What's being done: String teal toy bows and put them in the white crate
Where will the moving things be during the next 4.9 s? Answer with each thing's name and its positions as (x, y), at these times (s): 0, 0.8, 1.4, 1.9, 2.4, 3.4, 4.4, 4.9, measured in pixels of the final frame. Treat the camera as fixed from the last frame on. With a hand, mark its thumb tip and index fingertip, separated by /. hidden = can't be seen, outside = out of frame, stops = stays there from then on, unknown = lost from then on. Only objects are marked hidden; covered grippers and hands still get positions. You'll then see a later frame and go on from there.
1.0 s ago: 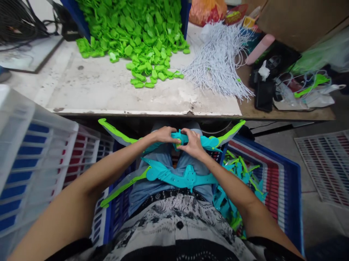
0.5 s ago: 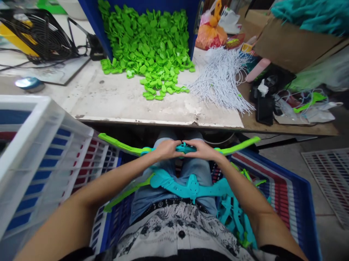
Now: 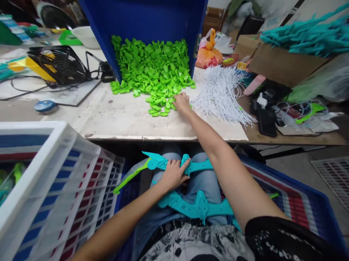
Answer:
teal and green toy bow: (201, 207) (201, 207) (201, 207) (201, 207) (201, 207) (200, 206) (190, 191) (188, 193)
small green plastic cap: (175, 101) (189, 123) (189, 128) (188, 164) (188, 165) (187, 162) stops
small green plastic cap: hidden hidden hidden hidden hidden (177, 106) (195, 172) (191, 195)
left hand: (188, 177)/(190, 159) (188, 163)/(183, 154) (197, 161)/(192, 161) (193, 157)/(189, 161) (192, 161)/(189, 162) (201, 220)/(197, 192) (195, 185)/(189, 185) (195, 188)/(190, 188)
right hand: (174, 101)/(173, 99) (186, 124)/(189, 120) (188, 134)/(187, 129) (189, 170)/(185, 164) (186, 167)/(189, 155) (176, 109)/(178, 107) (195, 172)/(191, 165) (192, 197)/(188, 193)

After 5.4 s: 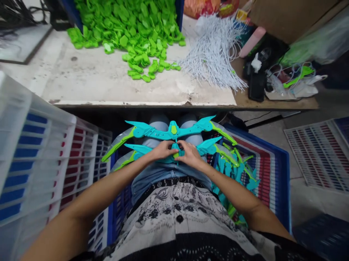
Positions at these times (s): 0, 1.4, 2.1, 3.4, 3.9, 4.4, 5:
teal and green toy bow: (174, 154) (180, 159) (180, 161) (173, 152) (172, 151) (175, 151) (166, 153)
small green plastic cap: hidden (180, 94) (182, 161) (174, 151) stops
white bowstring: hidden hidden hidden hidden hidden (228, 131) (225, 124)
white bowstring: hidden hidden hidden hidden hidden (235, 131) (233, 124)
left hand: (179, 150)/(177, 149) (181, 158)/(177, 158) (183, 153)/(180, 157) (173, 158)/(183, 151) (172, 158)/(182, 151) (200, 166)/(203, 162) (229, 161)/(230, 161)
right hand: (174, 158)/(175, 144) (177, 95)/(175, 90) (182, 166)/(180, 160) (224, 91)/(221, 91) (216, 87)/(218, 85) (246, 165)/(244, 167) (238, 162)/(235, 161)

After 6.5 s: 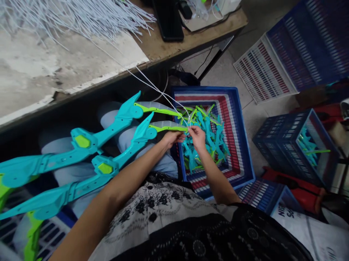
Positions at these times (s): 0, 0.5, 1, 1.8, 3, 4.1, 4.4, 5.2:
teal and green toy bow: (83, 146) (83, 146) (83, 146) (83, 146) (90, 144) (72, 142) (71, 143) (26, 168)
teal and green toy bow: (105, 171) (105, 173) (104, 173) (106, 187) stops
white bowstring: (162, 95) (152, 130) (138, 178) stops
white bowstring: (165, 94) (150, 91) (155, 91) (158, 83) hidden (10, 190) (1, 189) (23, 195)
right hand: (189, 128)/(189, 129) (193, 136)/(194, 136) (198, 129)/(199, 129) (181, 114)/(181, 115) (177, 119)/(182, 106) (73, 147)/(64, 139) (73, 148)/(65, 140) (25, 165)/(10, 157)

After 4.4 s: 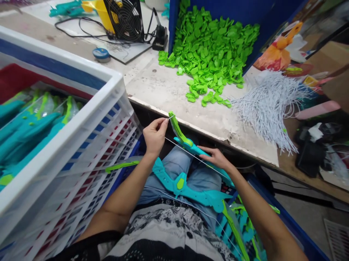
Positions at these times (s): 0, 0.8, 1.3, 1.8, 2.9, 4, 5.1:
teal and green toy bow: (203, 154) (202, 157) (198, 157) (209, 169) (212, 171) (210, 177) (210, 177)
teal and green toy bow: (180, 186) (180, 186) (180, 186) (180, 186) (180, 186) (176, 187) (186, 190)
white bowstring: (183, 202) (183, 202) (183, 202) (183, 202) (183, 202) (169, 195) (163, 200)
white bowstring: (194, 157) (190, 164) (183, 172) (186, 178) (187, 181) (173, 179) (173, 179)
left hand: (167, 120)/(168, 120) (166, 126)/(165, 122) (160, 131)/(160, 129) (158, 121)/(163, 126) (154, 127)/(155, 126) (138, 191)/(139, 191) (124, 164)/(124, 164)
right hand: (200, 156)/(196, 147) (194, 150)/(192, 141) (163, 129)/(164, 130) (162, 118)/(162, 120) (157, 126)/(153, 126) (135, 163)/(133, 159) (147, 179)/(147, 164)

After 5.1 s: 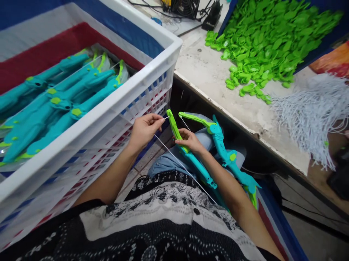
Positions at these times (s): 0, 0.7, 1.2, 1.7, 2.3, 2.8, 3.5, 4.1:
teal and green toy bow: (200, 168) (200, 171) (201, 172) (207, 169) (218, 169) (217, 171) (214, 175) (223, 180)
white bowstring: (183, 166) (187, 165) (185, 163) (197, 161) (209, 170) (209, 170) (200, 163) (190, 168)
left hand: (167, 120)/(165, 121) (171, 116)/(168, 111) (171, 115)/(168, 113) (179, 115)/(182, 117) (179, 98)/(178, 100) (183, 102)/(179, 104) (186, 108)/(183, 110) (162, 121)/(165, 116)
right hand: (176, 143)/(176, 133) (173, 143)/(173, 134) (171, 110)/(171, 112) (220, 80)/(213, 83) (182, 105)/(180, 108) (185, 104)/(176, 96) (188, 106)/(186, 111) (212, 130)/(212, 126)

